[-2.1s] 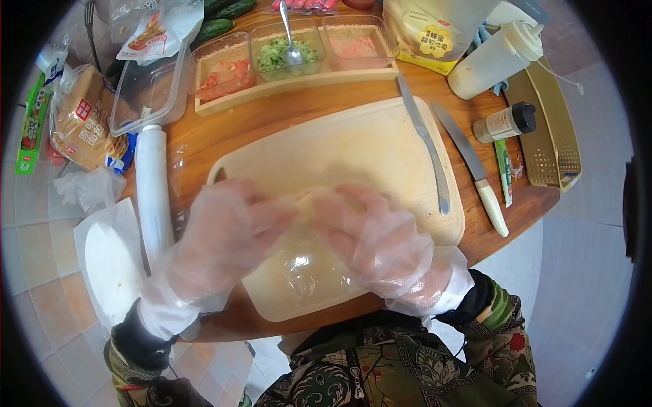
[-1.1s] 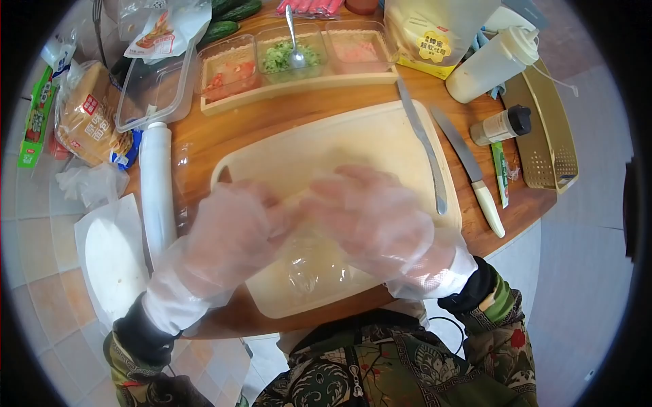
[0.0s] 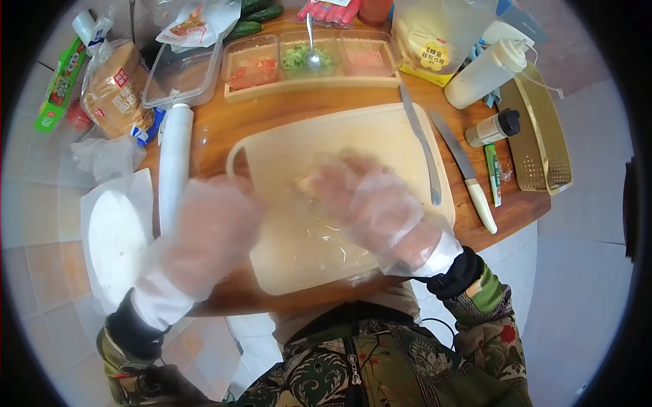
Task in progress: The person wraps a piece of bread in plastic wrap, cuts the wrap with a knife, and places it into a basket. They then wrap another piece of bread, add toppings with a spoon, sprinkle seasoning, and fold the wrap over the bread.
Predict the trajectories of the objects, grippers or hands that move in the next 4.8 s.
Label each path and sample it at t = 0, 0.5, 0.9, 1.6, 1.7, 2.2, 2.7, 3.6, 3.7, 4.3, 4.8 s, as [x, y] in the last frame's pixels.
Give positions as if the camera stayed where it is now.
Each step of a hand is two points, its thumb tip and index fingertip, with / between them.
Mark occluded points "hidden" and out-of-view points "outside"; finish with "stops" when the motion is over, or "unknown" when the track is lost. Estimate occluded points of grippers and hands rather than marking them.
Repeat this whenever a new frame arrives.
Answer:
triangular piece of bread: [309, 185] [314, 175] [328, 191] [325, 192] [325, 191] [321, 186] [327, 188] [327, 187] [329, 187] [332, 182] [331, 180]
sheet of clear plastic wrap: [322, 229] [327, 220] [323, 228] [319, 221] [317, 219] [317, 203] [334, 193] [334, 188] [336, 188] [338, 178] [334, 173]
left hand: [243, 207]/[250, 202] [287, 197]/[306, 193] [289, 198]/[299, 188] [278, 197]/[300, 188] [278, 197]/[299, 188] [292, 207]/[303, 192] [299, 202]/[304, 186] [297, 207]/[303, 188] [299, 207]/[305, 189] [310, 177]/[310, 167] [314, 176]/[308, 156]
right hand: [342, 207]/[323, 183] [342, 207]/[319, 189] [359, 257]/[351, 244] [327, 267]/[318, 262] [326, 266]/[316, 263] [339, 225]/[323, 215] [363, 262]/[351, 205] [362, 183]/[357, 190] [363, 181]/[359, 188] [359, 169]/[358, 170] [360, 169]/[368, 176]

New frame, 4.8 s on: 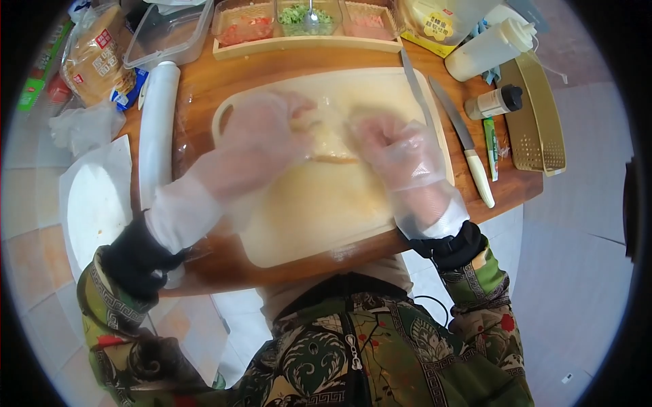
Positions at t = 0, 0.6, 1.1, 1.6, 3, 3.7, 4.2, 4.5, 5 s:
triangular piece of bread: [328, 140] [330, 149] [367, 154] [376, 171] [367, 139] [389, 175] [405, 197] [419, 218] [418, 198]
sheet of clear plastic wrap: [332, 132] [336, 143] [373, 147] [386, 164] [384, 126] [394, 169] [407, 192] [419, 213] [420, 189]
left hand: [310, 134]/[304, 114] [309, 145]/[302, 139] [342, 145]/[336, 143] [341, 142]/[343, 150] [332, 165]/[315, 122] [347, 196]/[341, 152] [359, 214]/[357, 165] [366, 228]/[369, 181] [360, 209]/[357, 157]
right hand: [360, 129]/[368, 138] [370, 128]/[370, 136] [420, 128]/[401, 127] [435, 142]/[416, 158] [453, 154]/[433, 123] [440, 175]/[437, 158] [445, 205]/[425, 153] [433, 204]/[399, 99] [464, 182]/[458, 152]

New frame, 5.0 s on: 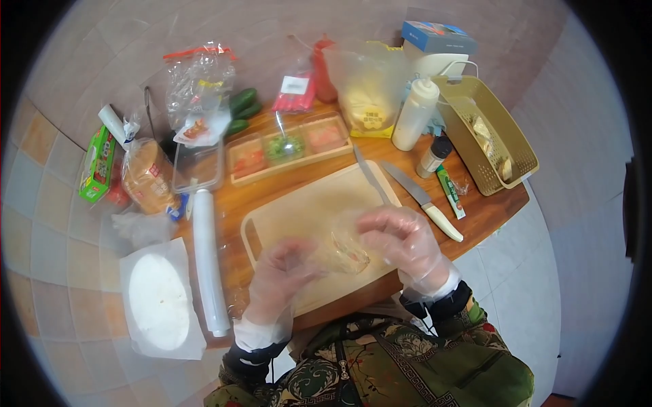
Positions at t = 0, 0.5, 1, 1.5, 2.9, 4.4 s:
triangular piece of bread: [344, 254] [339, 260] [331, 246] [320, 240] [323, 243] [301, 265]
sheet of clear plastic wrap: [344, 249] [339, 256] [331, 241] [322, 236] [326, 237] [303, 264]
left hand: [318, 267]/[310, 241] [319, 273]/[314, 246] [316, 260]/[310, 236] [321, 262]/[309, 236] [296, 264]/[294, 263] [295, 275]/[304, 253]
right hand: [364, 238]/[359, 222] [347, 247]/[347, 241] [339, 263]/[335, 237] [332, 244]/[333, 226] [340, 233]/[340, 222] [324, 266]/[326, 252]

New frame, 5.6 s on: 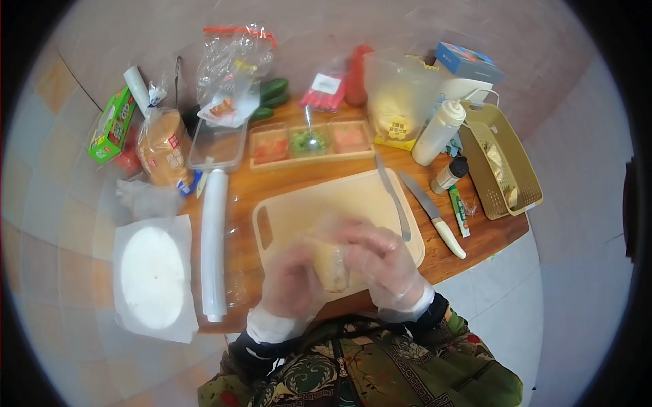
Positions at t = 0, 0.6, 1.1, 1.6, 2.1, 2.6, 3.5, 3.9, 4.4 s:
triangular piece of bread: [329, 265] [330, 270] [333, 265] [333, 259] [337, 229] [335, 226] [344, 239] [340, 240] [357, 224]
sheet of clear plastic wrap: [330, 264] [331, 269] [334, 264] [334, 258] [337, 229] [335, 226] [344, 239] [340, 240] [357, 224]
left hand: [306, 251]/[330, 240] [317, 241]/[355, 238] [331, 243]/[349, 256] [330, 228]/[351, 248] [335, 238]/[332, 220] [313, 220]/[338, 227] [337, 256]/[317, 203] [313, 221]/[325, 212] [347, 213]/[352, 213]
right hand: [345, 257]/[334, 236] [345, 254]/[332, 233] [363, 238]/[341, 221] [349, 247]/[335, 234] [355, 219]/[342, 210] [358, 241]/[340, 218] [360, 256]/[357, 205] [358, 252]/[348, 225] [381, 209]/[364, 201]

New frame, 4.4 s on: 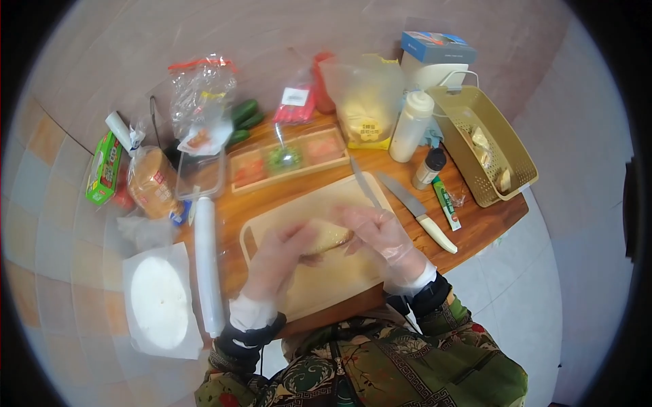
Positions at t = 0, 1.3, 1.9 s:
triangular piece of bread: [326, 236] [461, 190] [504, 161]
sheet of clear plastic wrap: [326, 236] [461, 190] [504, 161]
left hand: [313, 228]/[322, 226] [450, 185]/[443, 181] [477, 198]/[473, 190]
right hand: [346, 220]/[333, 212] [472, 191]/[459, 171] [511, 159]/[505, 152]

